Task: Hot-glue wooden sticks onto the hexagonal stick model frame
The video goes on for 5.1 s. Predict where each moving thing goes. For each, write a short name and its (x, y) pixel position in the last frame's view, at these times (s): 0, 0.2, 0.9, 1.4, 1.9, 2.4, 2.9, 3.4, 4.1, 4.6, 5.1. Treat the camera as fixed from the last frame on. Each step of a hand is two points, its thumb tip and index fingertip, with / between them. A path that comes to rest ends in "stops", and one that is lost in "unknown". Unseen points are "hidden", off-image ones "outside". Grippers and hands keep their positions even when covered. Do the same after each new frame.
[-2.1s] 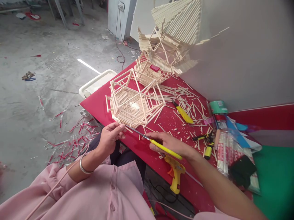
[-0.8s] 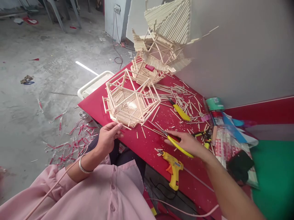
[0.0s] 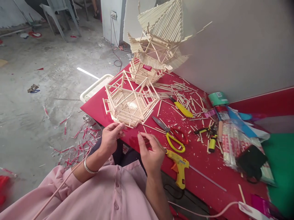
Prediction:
yellow hot glue gun: (180, 164) (180, 164) (183, 169) (187, 157) (157, 133) (156, 133) (156, 132) (158, 132) (183, 158) (180, 146) (180, 144)
right hand: (141, 136)/(139, 133) (137, 135)/(136, 131) (180, 180)/(186, 172) (174, 160)/(178, 159) (148, 136)/(157, 134) (152, 136)/(157, 136) (153, 137)/(157, 135) (152, 136)/(160, 136) (177, 162)/(182, 163) (173, 148)/(183, 146) (133, 130)/(134, 128)

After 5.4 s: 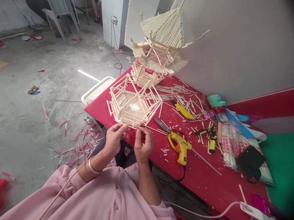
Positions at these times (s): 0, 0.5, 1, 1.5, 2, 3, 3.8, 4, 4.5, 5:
thin wooden stick: (132, 127) (131, 127) (131, 126) (126, 125) stops
left hand: (128, 124)/(127, 129) (128, 124)/(127, 128) (128, 124)/(126, 128) (116, 122)/(114, 123) stops

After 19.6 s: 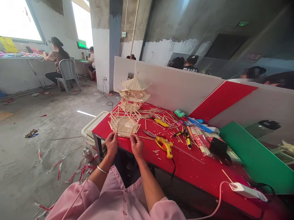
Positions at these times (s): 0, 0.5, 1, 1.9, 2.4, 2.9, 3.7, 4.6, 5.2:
left hand: (118, 132)/(117, 134) (117, 132)/(118, 134) (113, 131)/(114, 132) (115, 131)/(113, 126) (116, 131)/(114, 127) (119, 128)/(116, 125) (119, 127)/(117, 125) stops
right hand: (131, 136)/(130, 135) (131, 136)/(130, 135) (136, 135)/(134, 134) (148, 128)/(147, 125) (141, 119)/(139, 117) (149, 113)/(151, 112) (136, 111)/(136, 107) (161, 140)/(157, 134) (181, 142)/(190, 136)

